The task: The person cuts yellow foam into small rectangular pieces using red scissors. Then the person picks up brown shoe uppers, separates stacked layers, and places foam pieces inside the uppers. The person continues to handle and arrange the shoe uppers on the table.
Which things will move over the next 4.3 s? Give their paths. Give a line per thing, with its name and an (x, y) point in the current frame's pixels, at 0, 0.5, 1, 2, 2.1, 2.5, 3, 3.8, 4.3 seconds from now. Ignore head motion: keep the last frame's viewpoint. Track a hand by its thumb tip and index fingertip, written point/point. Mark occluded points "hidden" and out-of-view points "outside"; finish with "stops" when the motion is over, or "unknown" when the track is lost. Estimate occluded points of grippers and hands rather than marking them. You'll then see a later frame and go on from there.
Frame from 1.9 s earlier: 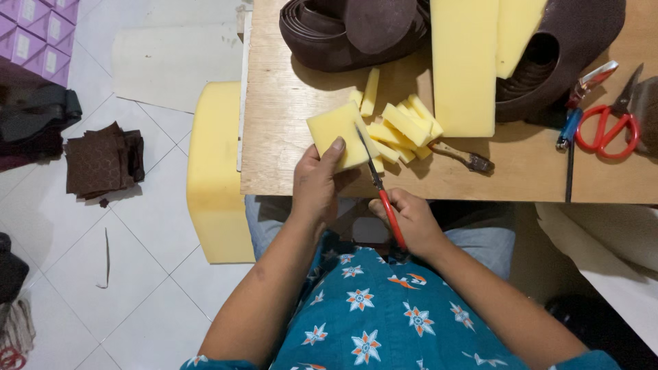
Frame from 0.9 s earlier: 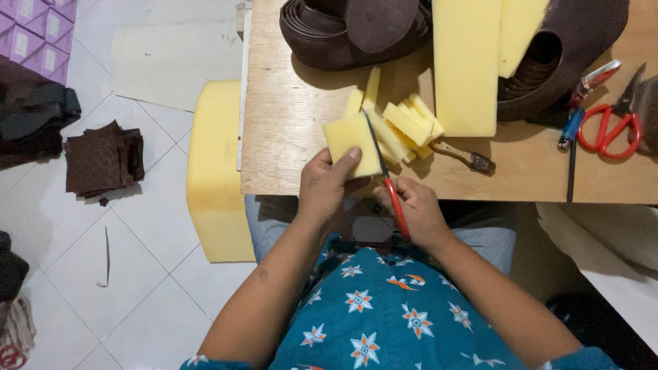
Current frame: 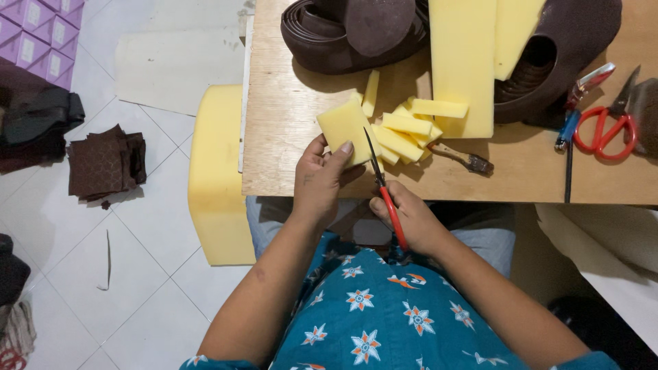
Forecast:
red-handled scissors: (385, 191) (386, 188) (385, 189) (395, 185) (391, 190) (385, 190) (386, 188) (388, 184) (394, 177)
small yellow foam piece: (347, 134) (348, 135) (358, 151) (344, 119) (342, 119) (347, 127) (348, 128) (365, 148) (362, 132)
left hand: (347, 144)/(347, 132) (348, 142)/(354, 135) (355, 154)/(357, 143) (343, 127)/(347, 115) (342, 128)/(344, 118) (347, 136)/(348, 124) (349, 137)/(352, 128) (363, 156)/(362, 138) (361, 138)/(359, 126)
right hand: (373, 204)/(376, 198) (377, 203)/(383, 212) (374, 198)/(381, 207) (384, 191)/(379, 187) (381, 201)/(377, 195) (372, 202)/(375, 192) (377, 199)/(380, 204) (376, 192)/(379, 191) (386, 189)/(389, 194)

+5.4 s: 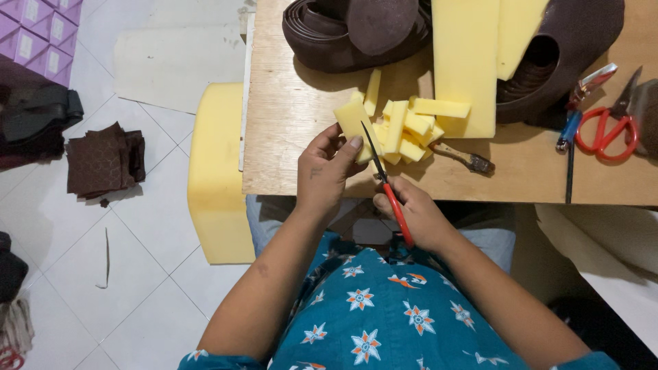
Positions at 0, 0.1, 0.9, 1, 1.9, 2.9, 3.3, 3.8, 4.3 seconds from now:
small yellow foam piece: (357, 131) (356, 132) (369, 146) (372, 147) (351, 114) (352, 128) (361, 139) (365, 143) (365, 143)
left hand: (358, 139)/(354, 122) (357, 139)/(356, 122) (365, 148)/(351, 122) (368, 152)/(355, 125) (352, 122)/(331, 96) (344, 125)/(339, 109) (353, 137)/(344, 117) (354, 141)/(351, 124) (357, 139)/(355, 120)
right hand: (375, 199)/(374, 188) (378, 201)/(374, 191) (378, 195)/(384, 198) (378, 192)/(380, 187) (373, 200)/(377, 187) (378, 201)/(387, 205) (374, 201)/(380, 199) (377, 199)/(380, 200) (377, 198)/(389, 202)

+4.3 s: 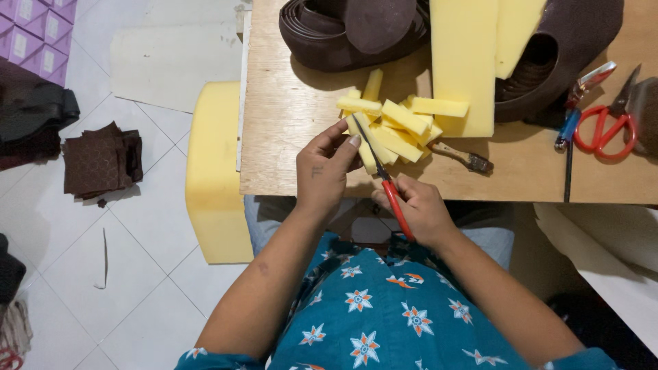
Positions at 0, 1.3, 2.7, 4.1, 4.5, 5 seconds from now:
red-handled scissors: (387, 182) (343, 180) (327, 154) (320, 155) stops
small yellow foam piece: (363, 142) (323, 117) stops
brown shoe upper: (372, 17) (372, 17) (372, 17) (383, 160) (382, 167) (371, 169)
left hand: (355, 138)/(353, 120) (297, 147)/(288, 135) (314, 129)/(294, 123) (315, 161)/(314, 141) (309, 181)/(310, 157) (302, 194)/(305, 169)
right hand: (376, 198)/(387, 202) (342, 200)/(367, 192) (365, 91)/(386, 72) (435, 138)/(434, 121) (453, 141)/(443, 126) (433, 150)/(422, 132)

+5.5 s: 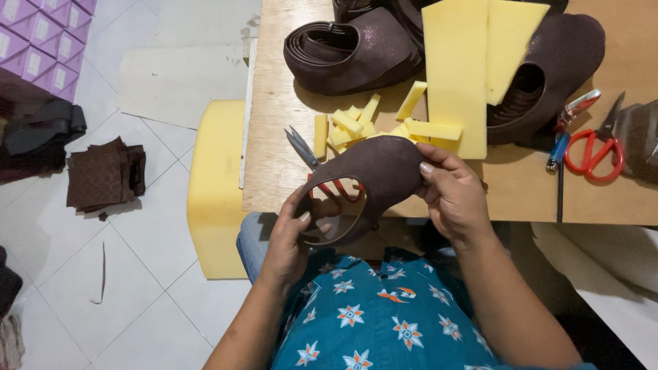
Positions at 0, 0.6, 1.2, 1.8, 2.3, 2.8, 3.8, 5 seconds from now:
brown shoe upper: (368, 186) (313, 139) (298, 148) (303, 144) (303, 158) stops
stack of brown shoe uppers: (406, 12) (406, 12) outside outside (349, 20) (362, 208) (366, 201) (363, 219)
long yellow foam sheet: (455, 76) (455, 76) (455, 76) (459, 101) (449, 118) (446, 88) stops
tapered yellow foam sheet: (511, 45) (511, 45) (511, 45) (527, 28) (505, 43) (480, 58) stops
left hand: (305, 216)/(308, 188) (290, 189)/(291, 172) (282, 199)/(280, 186) (298, 194)/(291, 177) (290, 185)/(264, 172) (366, 213)/(357, 169) (366, 219)/(355, 174) (368, 226)/(362, 188)
right hand: (427, 166)/(417, 150) (387, 92)/(391, 68) (371, 22)/outside outside (389, 37)/outside (396, 212)/(387, 206) (383, 188)/(405, 142) (393, 206)/(386, 193)

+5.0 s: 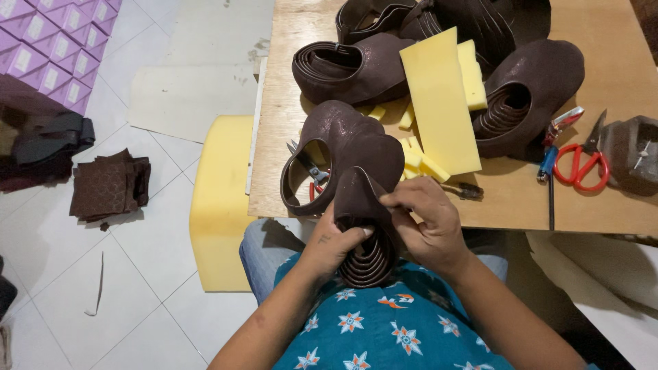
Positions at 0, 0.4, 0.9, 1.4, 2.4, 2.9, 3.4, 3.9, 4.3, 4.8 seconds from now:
stack of brown shoe uppers: (366, 206) (369, 201) (368, 200) (369, 200) (369, 191) (364, 191) (364, 195) (364, 174) stops
left hand: (368, 232)/(363, 196) (368, 231)/(360, 185) (366, 228)/(358, 187) (366, 229)/(362, 188) (381, 219)/(361, 186) (382, 224)/(373, 198) (374, 224)/(367, 195) (351, 192)/(338, 147) (348, 188)/(336, 142) (347, 188)/(335, 144)
right hand: (393, 211)/(386, 198) (402, 183)/(403, 164) (400, 182)/(403, 165) (402, 184)/(403, 167) (382, 143)/(379, 140) (370, 158)/(365, 153) (378, 159)/(375, 156) (416, 166)/(415, 156) (415, 174)/(411, 163) (419, 169)/(412, 162)

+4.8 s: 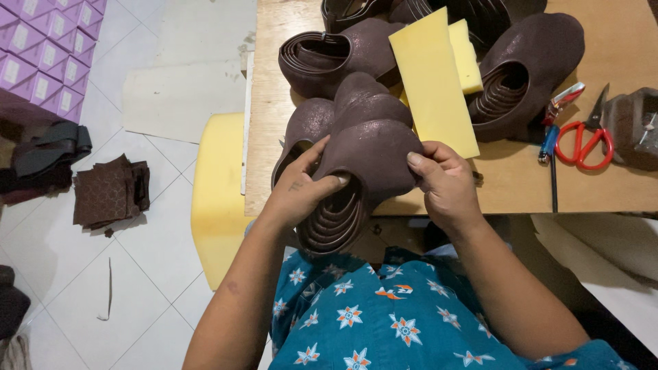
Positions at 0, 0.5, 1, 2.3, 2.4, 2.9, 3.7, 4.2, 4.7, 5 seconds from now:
stack of brown shoe uppers: (358, 164) (365, 159) (375, 187) (387, 174) (381, 177) (386, 187) (384, 190) (383, 191) (355, 170) (333, 173)
brown shoe upper: hidden hidden hidden (393, 171) (389, 174) (386, 183) (384, 187) (383, 188) (446, 225) (457, 155)
left hand: (344, 182)/(329, 138) (361, 187)/(334, 145) (383, 208)/(368, 174) (355, 196)/(368, 176) (359, 199)/(371, 169) (361, 208)/(369, 175) (359, 208)/(371, 181) (353, 208)/(366, 177) (341, 178)/(361, 168) (311, 179)/(339, 166)
right hand: (416, 158)/(408, 151) (399, 176)/(406, 134) (399, 171)/(402, 140) (421, 148)/(420, 134) (417, 152)/(418, 134) (408, 161)/(414, 135) (408, 166)/(411, 140) (408, 166)/(410, 140) (468, 163)/(454, 157) (499, 115)/(480, 109)

